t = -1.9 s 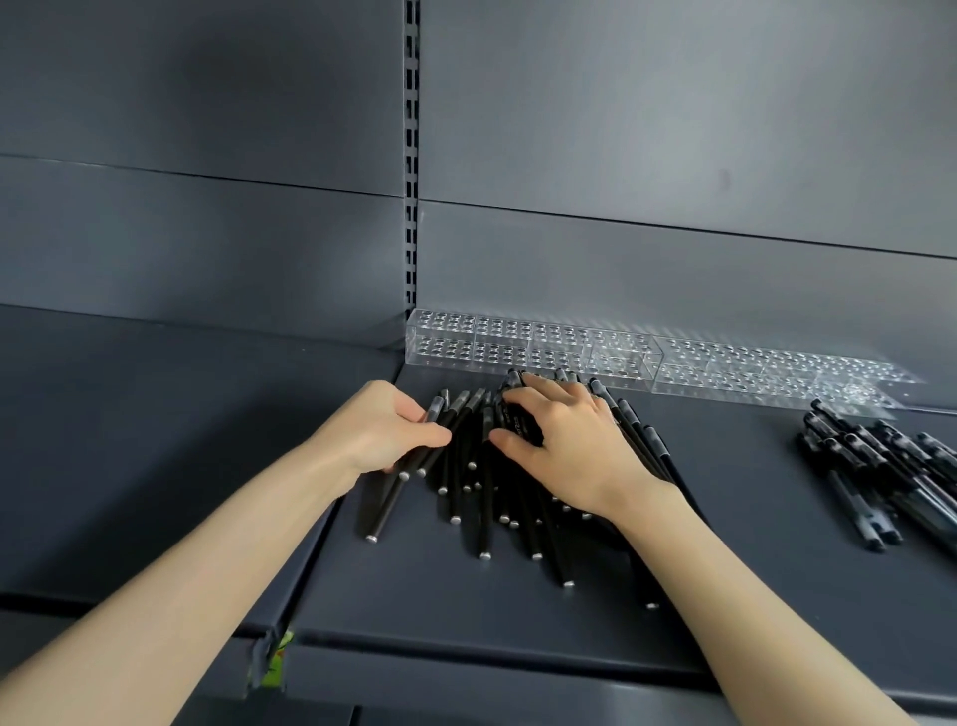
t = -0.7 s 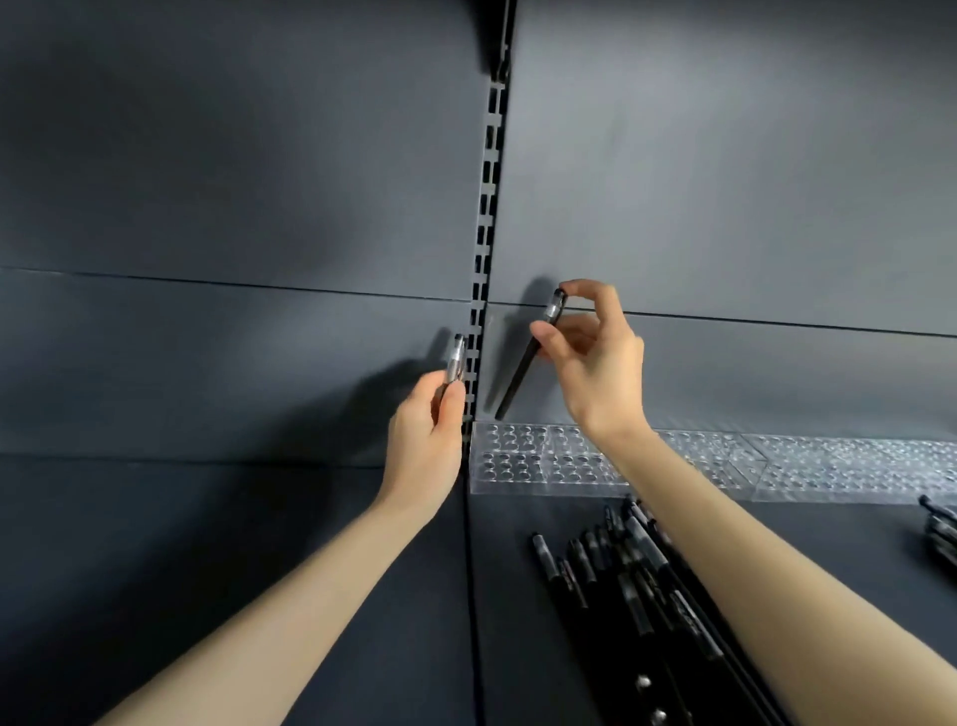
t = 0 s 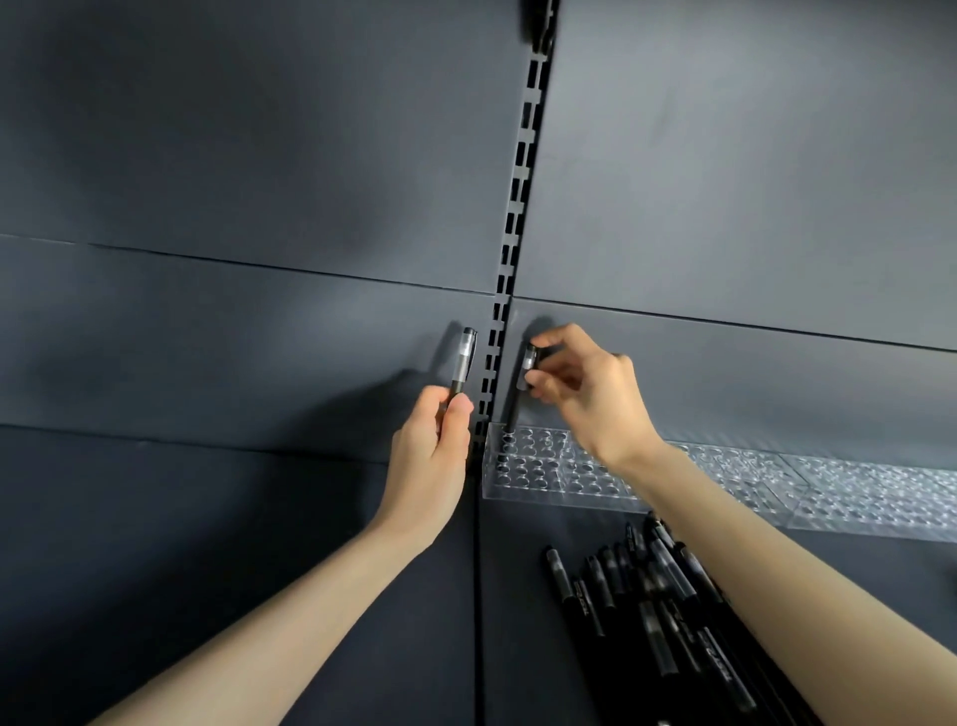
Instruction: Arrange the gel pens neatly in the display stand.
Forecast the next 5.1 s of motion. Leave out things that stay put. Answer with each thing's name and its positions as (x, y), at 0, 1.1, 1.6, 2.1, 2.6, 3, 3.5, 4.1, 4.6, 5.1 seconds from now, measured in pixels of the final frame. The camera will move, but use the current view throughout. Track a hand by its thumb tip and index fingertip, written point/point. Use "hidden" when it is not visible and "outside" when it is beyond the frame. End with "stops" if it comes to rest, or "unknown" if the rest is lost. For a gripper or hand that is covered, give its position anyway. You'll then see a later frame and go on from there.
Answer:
black gel pen: (453, 398) (575, 353) (543, 390) (536, 402) stops
black gel pen: hidden hidden hidden hidden hidden hidden hidden (606, 614) (641, 485) (603, 376)
black gel pen: hidden hidden hidden hidden hidden hidden hidden (576, 643) (595, 521) (507, 416)
left hand: (461, 393)/(465, 418) (517, 448)/(495, 414) (520, 449)/(500, 440) (521, 447)/(499, 438) (522, 448)/(485, 436) (669, 599)/(601, 571) (666, 692)/(585, 640) (600, 628)/(579, 676) (629, 513)/(617, 551) (519, 413)/(519, 450)
right hand: (534, 371)/(531, 347) (594, 318)/(615, 292) (551, 360)/(566, 336) (545, 378)/(552, 354) (577, 387)/(577, 364) (687, 555)/(672, 538) (727, 672)/(679, 567) (729, 665)/(678, 566) (641, 432)/(643, 437) (612, 339)/(636, 309)

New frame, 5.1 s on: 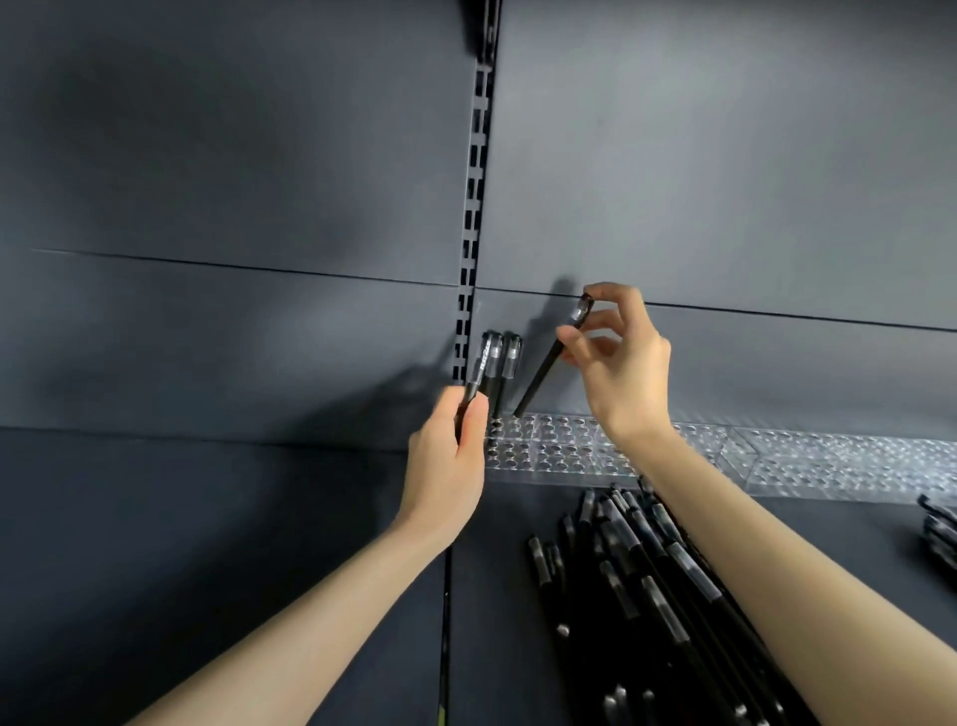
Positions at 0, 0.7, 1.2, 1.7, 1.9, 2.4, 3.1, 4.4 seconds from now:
black gel pen: (553, 355) (528, 377) (522, 387) stops
black gel pen: (470, 395) (474, 399) (491, 399) (551, 380) (567, 348) (542, 382) (538, 388) (538, 389)
left hand: (480, 392)/(481, 426) (474, 403)/(481, 427) (487, 405)/(501, 427) (508, 428)/(510, 423) (517, 468)/(512, 436) (516, 471)/(511, 440) (519, 468)/(509, 454) (692, 640)/(594, 560)
right hand: (564, 321)/(582, 293) (544, 350)/(543, 326) (539, 352)/(543, 338) (572, 338)/(588, 313) (585, 310)/(603, 292) (555, 346)/(562, 328) (556, 367)/(551, 340) (707, 602)/(668, 517)

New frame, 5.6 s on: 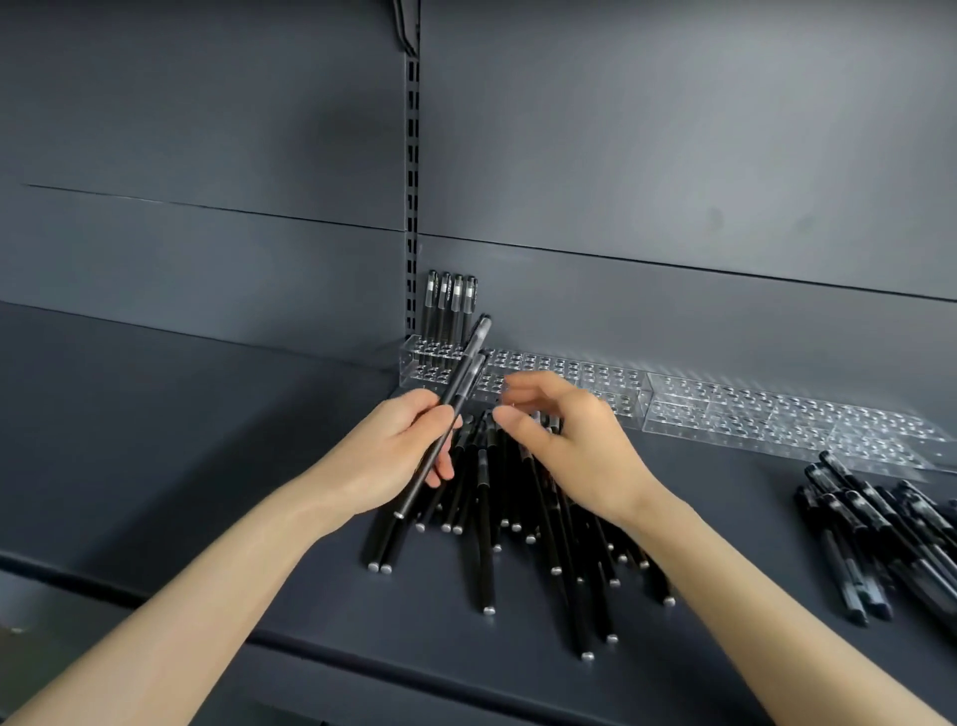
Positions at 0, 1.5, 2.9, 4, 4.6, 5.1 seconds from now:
black gel pen: (443, 416) (481, 320) stops
black gel pen: (440, 440) (443, 319) (497, 318) stops
left hand: (451, 402)/(455, 432) (426, 332)/(443, 331) (453, 378)/(460, 365) (503, 415)/(492, 397) (514, 483)/(475, 445) (505, 452)/(484, 434)
right hand: (493, 407)/(495, 377) (486, 288)/(494, 271) (507, 294)/(512, 270) (537, 376)/(533, 371) (554, 477)/(550, 428) (538, 477)/(529, 423)

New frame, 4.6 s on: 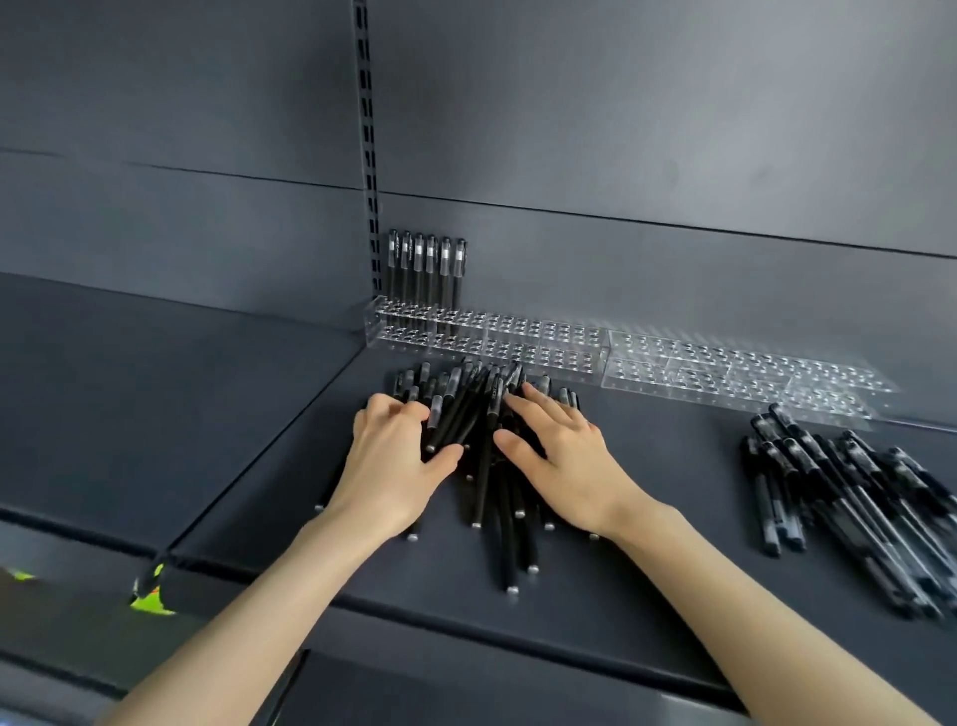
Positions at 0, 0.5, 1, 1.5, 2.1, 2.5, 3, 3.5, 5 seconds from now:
black gel pen: hidden hidden (435, 362) (482, 313) (463, 267) (485, 254) (473, 279) stops
black gel pen: hidden hidden (411, 367) (460, 317) (436, 281) (404, 265) (407, 273) (422, 283) (488, 279)
left hand: (461, 434)/(428, 400) (451, 404)/(436, 389) (394, 381)/(395, 364) (438, 353)/(432, 347) (427, 284)/(427, 316) (391, 263)/(399, 294) (395, 275)/(404, 302) (408, 284)/(418, 308) (427, 329)/(452, 309)
right hand: (498, 428)/(501, 383) (481, 428)/(478, 377) (478, 423)/(478, 378) (490, 279)/(507, 287) (464, 233)/(472, 243) (490, 226)/(500, 198) (476, 256)/(481, 233) (480, 260)/(481, 236) (489, 254)/(491, 231)

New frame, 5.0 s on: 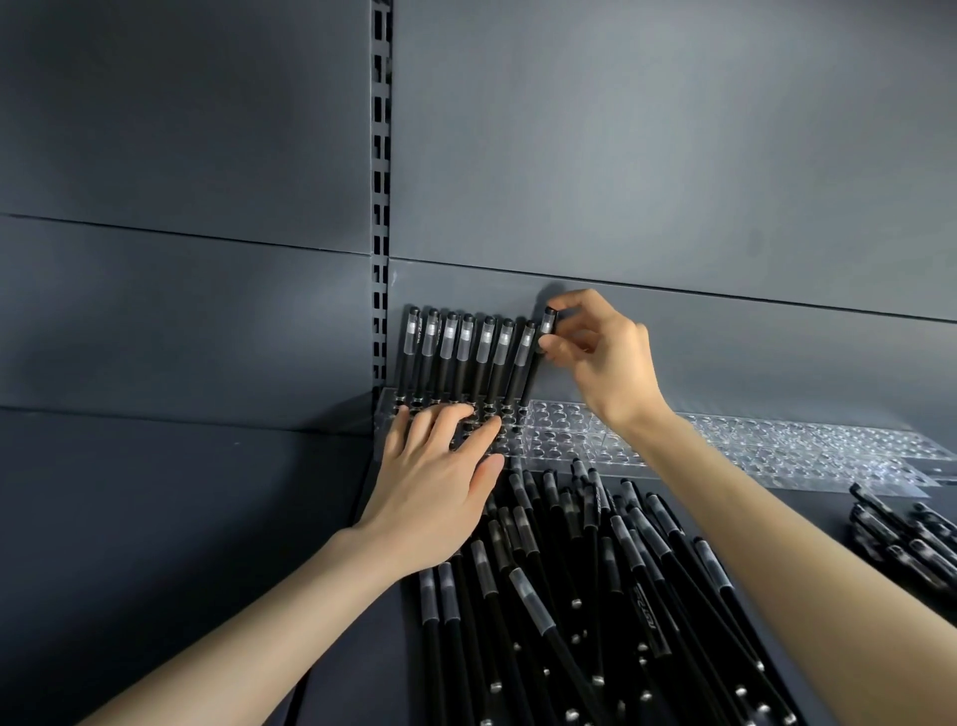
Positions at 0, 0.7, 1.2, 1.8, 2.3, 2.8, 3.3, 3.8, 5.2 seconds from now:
black gel pen: hidden hidden hidden hidden (547, 568) (637, 529) (611, 391) (578, 341) (554, 371)
black gel pen: hidden hidden hidden hidden (515, 575) (537, 602) (527, 470) (487, 379) (559, 392)
left hand: (497, 454)/(497, 407) (503, 443)/(501, 412) (603, 601)/(499, 557) (600, 583)/(525, 552) (531, 598)/(505, 637) (603, 599)/(612, 630) (587, 452)/(585, 469) (512, 363)/(526, 361) (560, 411)/(573, 423)
right hand: (543, 336)/(545, 309) (549, 357)/(552, 323) (615, 533)/(605, 490) (623, 587)/(596, 510) (623, 589)/(598, 513) (664, 541)/(640, 528) (644, 367)/(675, 327) (595, 315)/(609, 278) (581, 356)/(592, 330)

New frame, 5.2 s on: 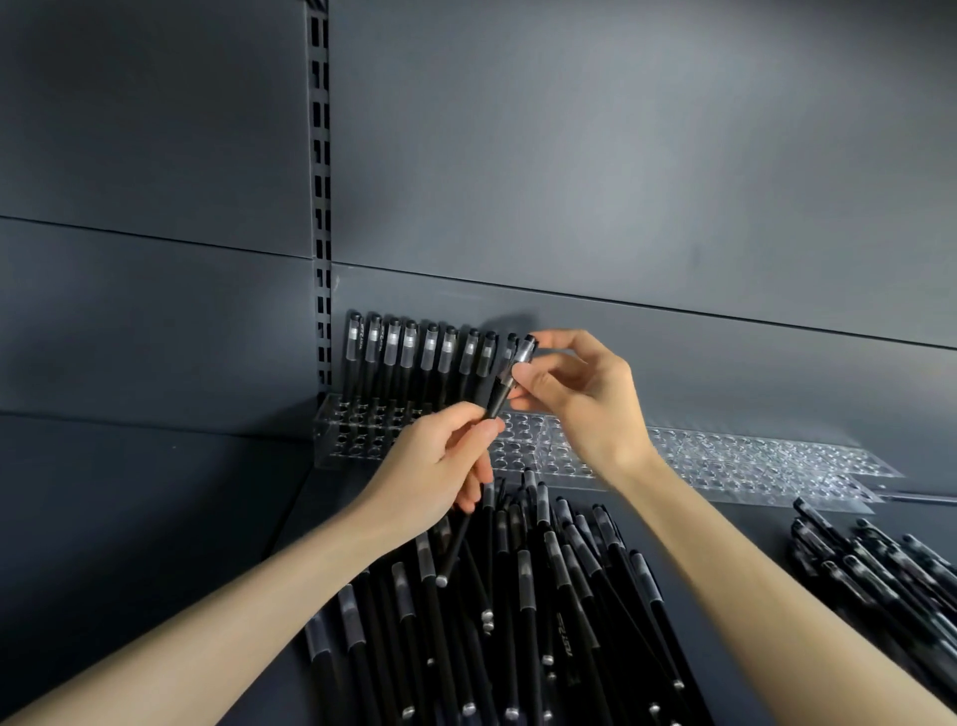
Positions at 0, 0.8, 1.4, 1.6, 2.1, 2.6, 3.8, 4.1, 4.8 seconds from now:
black gel pen: (498, 401) (516, 380) stops
black gel pen: hidden hidden hidden hidden hidden hidden hidden (446, 580) (459, 532)
black gel pen: hidden hidden hidden hidden hidden hidden hidden (471, 591) (477, 548)
left hand: (495, 420)/(510, 432) (485, 452)/(491, 422) (491, 446)/(492, 422) (507, 467)/(491, 456) (545, 585)/(491, 538) (483, 574)/(441, 558) (498, 521)/(475, 483) (502, 527)/(459, 490) (497, 485)/(492, 459)
right hand: (518, 366)/(528, 339) (526, 355)/(528, 330) (536, 366)/(534, 338) (553, 394)/(545, 386) (546, 558)/(526, 502) (546, 556)/(530, 506) (545, 549)/(522, 505) (545, 548)/(524, 504) (549, 546)/(531, 500)

